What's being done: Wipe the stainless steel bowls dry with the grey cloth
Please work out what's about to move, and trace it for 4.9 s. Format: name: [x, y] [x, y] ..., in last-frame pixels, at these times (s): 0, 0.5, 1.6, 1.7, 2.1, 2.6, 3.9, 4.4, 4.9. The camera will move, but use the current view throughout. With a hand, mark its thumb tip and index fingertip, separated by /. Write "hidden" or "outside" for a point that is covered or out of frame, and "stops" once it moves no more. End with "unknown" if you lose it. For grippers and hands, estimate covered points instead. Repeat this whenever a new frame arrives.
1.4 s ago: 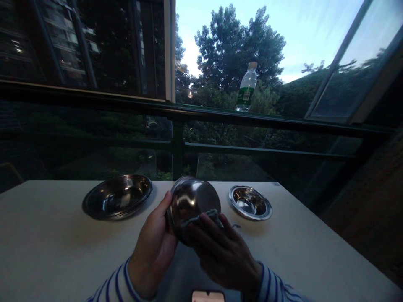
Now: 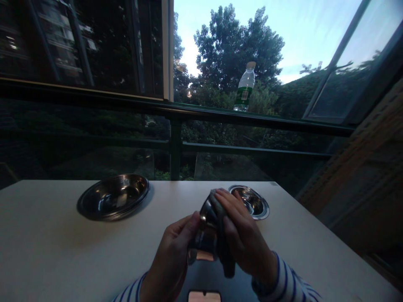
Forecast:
stainless steel bowl: [208, 225] [194, 212] [185, 210] [182, 207] [179, 211] [177, 241] [184, 263] [184, 257] [185, 251]
grey cloth: [224, 235] [197, 225] [217, 228] [212, 229] [230, 204] [201, 219] [176, 241] [185, 229] [189, 254]
left hand: [204, 213]/[216, 216] [177, 199]/[189, 198] [164, 191]/[175, 187] [160, 189]/[170, 185] [155, 195]/[164, 189] [157, 221]/[168, 215] [165, 237]/[175, 232] unknown
right hand: [224, 221]/[212, 198] [194, 266]/[177, 247] [221, 212]/[213, 190] [218, 217]/[213, 191] [234, 208]/[224, 192] [216, 237]/[197, 226] [187, 270]/[174, 252] [187, 266]/[176, 243] [175, 295]/[159, 275]

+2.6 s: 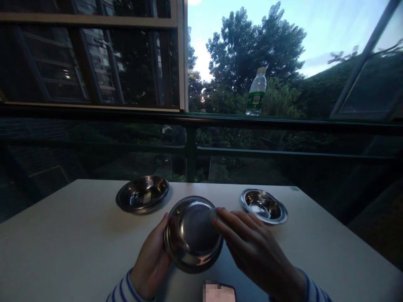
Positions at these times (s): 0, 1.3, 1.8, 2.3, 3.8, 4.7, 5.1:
stainless steel bowl: [194, 234] [200, 254] [201, 249] [201, 243] [198, 248] [194, 243] [198, 250]
grey cloth: [215, 216] [194, 232] [201, 223] [204, 243] [199, 222] [206, 214] [202, 217]
left hand: [177, 215]/[186, 211] [184, 230]/[192, 227] unknown
right hand: [229, 233]/[211, 221] [203, 257]/[192, 242] [203, 254]/[193, 234] [194, 273]/[181, 257] [210, 246]/[196, 229] [219, 235]/[204, 216] [219, 235]/[203, 217]

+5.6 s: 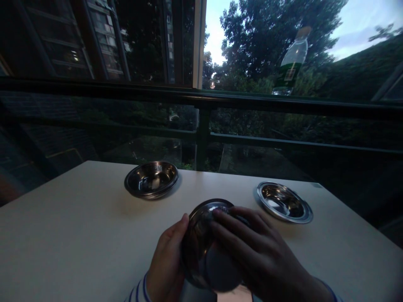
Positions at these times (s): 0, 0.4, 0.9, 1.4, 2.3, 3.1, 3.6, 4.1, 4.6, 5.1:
stainless steel bowl: [212, 244] [213, 243] [211, 234] [193, 218] [196, 219] [196, 221] [194, 218] stops
grey cloth: [214, 216] [208, 222] [214, 229] [211, 229] [217, 223] [215, 214] [215, 218] [223, 214] [227, 220] [289, 260]
left hand: [196, 216]/[208, 213] [192, 215]/[206, 215] [188, 213]/[199, 210] [170, 207]/[182, 198] [170, 208]/[182, 200] [173, 207]/[183, 198] [169, 206]/[178, 196] [168, 205]/[177, 195] [166, 204]/[174, 192] [169, 205]/[178, 196]
right hand: [230, 247]/[211, 226] [219, 259]/[201, 238] [206, 276]/[189, 256] [206, 271]/[192, 259] [217, 262]/[199, 251] [227, 244]/[213, 228] [230, 244]/[214, 229] [231, 235]/[216, 217] [243, 235]/[225, 227] [246, 294]/[230, 297]

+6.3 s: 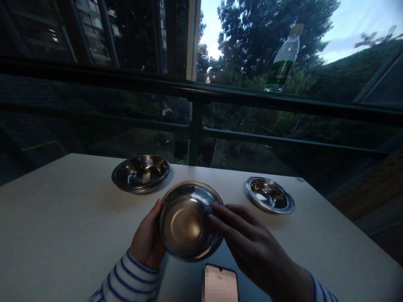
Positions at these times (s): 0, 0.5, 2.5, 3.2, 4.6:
grey cloth: [214, 210] [224, 215] [214, 205] hidden [212, 211]
left hand: [168, 200]/[185, 197] [176, 203]/[187, 200] [177, 203]/[188, 202] [178, 204]/[188, 202] [175, 203]/[187, 198]
right hand: [229, 231]/[208, 216] [218, 229]/[199, 214] [206, 230]/[194, 211] [208, 223]/[198, 202] [207, 236]/[194, 216]

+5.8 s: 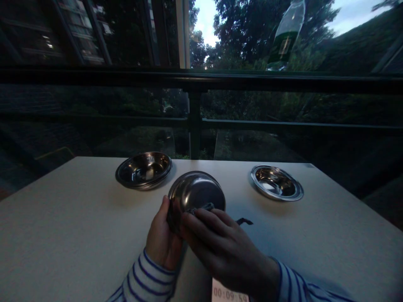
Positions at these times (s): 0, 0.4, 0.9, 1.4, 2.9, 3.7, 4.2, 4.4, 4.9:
stainless steel bowl: [196, 206] [187, 197] [195, 205] [190, 202] [191, 204] [194, 204] [192, 204] [189, 203] [198, 211]
grey cloth: [205, 209] [209, 206] [206, 204] [203, 208] [201, 201] [204, 200] [202, 201] [197, 214] [208, 195]
left hand: [172, 196]/[187, 190] [160, 191]/[171, 181] [168, 195]/[181, 189] [166, 195]/[179, 189] [167, 195]/[179, 186] [166, 193]/[181, 186] [165, 194]/[177, 183] [164, 193]/[177, 184] [175, 197]/[189, 191]
right hand: [196, 247]/[183, 237] [205, 238]/[190, 227] [209, 229]/[194, 214] [207, 232]/[193, 218] [212, 223]/[197, 210] [210, 228]/[196, 211] [210, 228]/[196, 211] [209, 233]/[197, 217] [211, 220]/[198, 202]

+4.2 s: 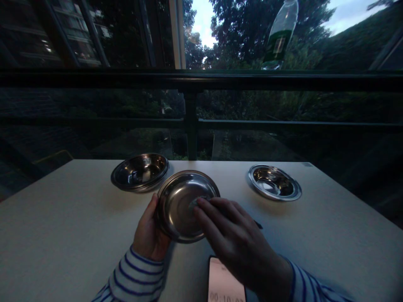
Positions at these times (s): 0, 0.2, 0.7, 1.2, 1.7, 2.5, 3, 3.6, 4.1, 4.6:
stainless steel bowl: [188, 206] [185, 206] [194, 213] [195, 215] [195, 216] [200, 206] [197, 218] [197, 221] [198, 224] [191, 213]
grey cloth: [197, 204] [191, 217] [203, 198] hidden hidden [201, 205] hidden hidden hidden [227, 228]
left hand: [160, 197]/[173, 186] [160, 196]/[173, 187] [171, 200]/[186, 193] [175, 199]/[187, 194] [175, 200]/[188, 195] [179, 202]/[194, 204] [183, 204]/[194, 207] [186, 208]/[195, 211] [184, 207]/[194, 208] [169, 199]/[180, 192]
right hand: [204, 232]/[191, 215] [203, 237]/[191, 221] [206, 224]/[192, 205] [208, 219]/[196, 194] [203, 228]/[188, 203] [189, 250]/[174, 233] [203, 225]/[193, 199] [213, 212]/[200, 190] [212, 218]/[198, 194] [223, 196]/[213, 176]

